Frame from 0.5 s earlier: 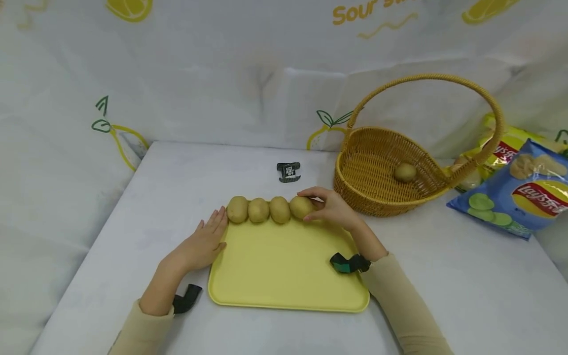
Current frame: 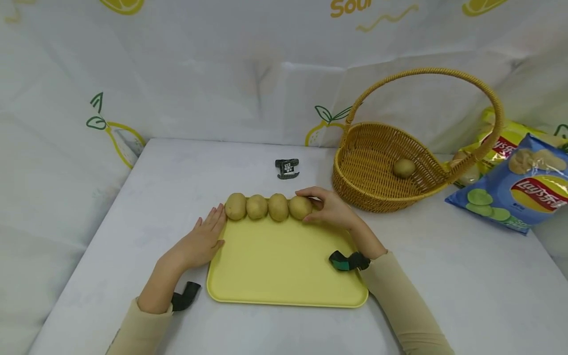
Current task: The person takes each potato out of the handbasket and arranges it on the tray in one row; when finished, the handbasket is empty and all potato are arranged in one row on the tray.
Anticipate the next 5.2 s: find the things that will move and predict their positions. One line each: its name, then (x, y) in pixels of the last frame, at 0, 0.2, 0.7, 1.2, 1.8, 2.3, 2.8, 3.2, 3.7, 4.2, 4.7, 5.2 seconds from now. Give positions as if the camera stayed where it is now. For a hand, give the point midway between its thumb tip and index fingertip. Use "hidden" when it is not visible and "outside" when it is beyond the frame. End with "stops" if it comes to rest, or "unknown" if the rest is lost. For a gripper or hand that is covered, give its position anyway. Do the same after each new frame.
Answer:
light brown potato: (404, 168) (404, 168) (404, 168) (404, 168) (404, 168) (404, 168) (404, 168) (403, 168) (395, 177) (392, 172) (387, 167) (374, 174)
right hand: (307, 208) (307, 207) (309, 203) (311, 198) (351, 175) (397, 158) (410, 156) (410, 162) (399, 174) (397, 171) (392, 167) (379, 175)

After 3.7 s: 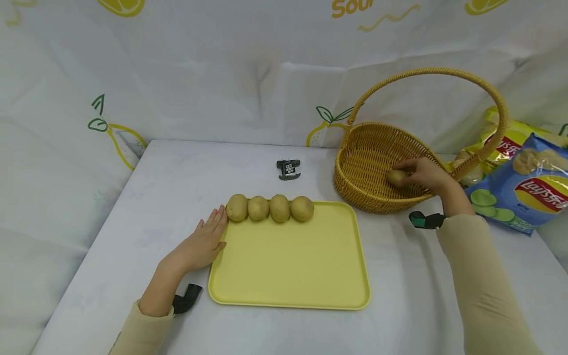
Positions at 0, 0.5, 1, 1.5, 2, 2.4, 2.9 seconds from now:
light brown potato: (398, 177) (394, 173) (389, 168) (377, 175) (355, 187) (331, 205) (327, 211)
right hand: (401, 174) (400, 171) (394, 168) (381, 176) (361, 187) (337, 206) (330, 212)

